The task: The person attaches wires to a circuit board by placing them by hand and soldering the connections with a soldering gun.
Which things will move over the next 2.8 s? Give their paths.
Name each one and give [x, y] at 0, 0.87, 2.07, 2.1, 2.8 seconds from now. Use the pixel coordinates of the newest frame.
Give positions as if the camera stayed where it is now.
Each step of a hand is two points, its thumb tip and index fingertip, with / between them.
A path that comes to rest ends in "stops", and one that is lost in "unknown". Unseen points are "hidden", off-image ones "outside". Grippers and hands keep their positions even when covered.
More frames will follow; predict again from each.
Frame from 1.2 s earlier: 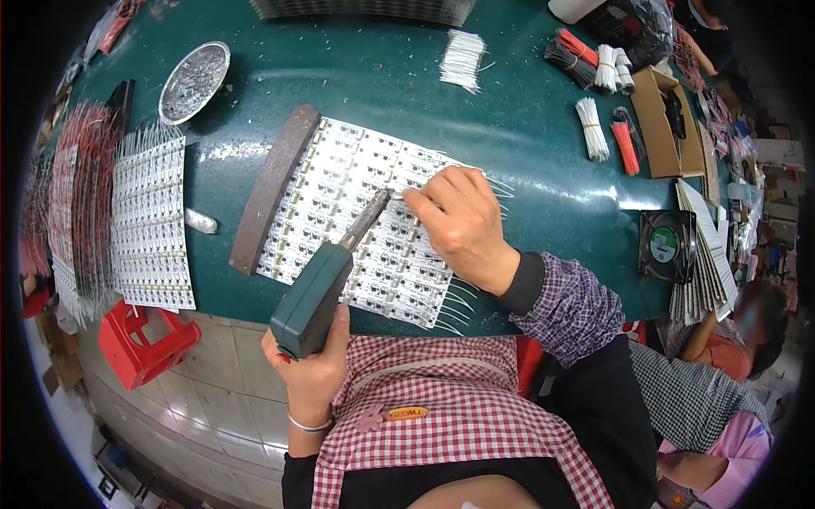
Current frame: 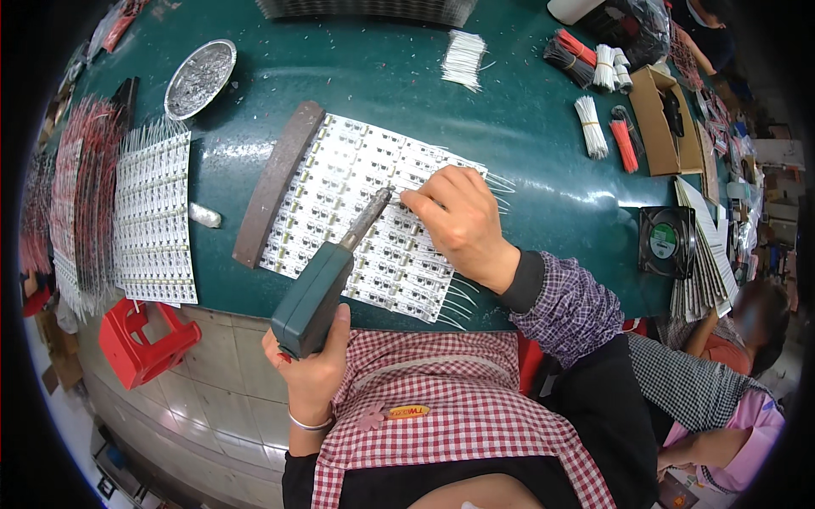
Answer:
green soldering gun: [321, 285] [310, 291] [309, 299] [309, 299] [316, 300]
left hand: [344, 311]/[315, 302] [337, 313]/[313, 305] [337, 319]/[314, 310] [334, 318]/[312, 309] [342, 326]/[319, 318]

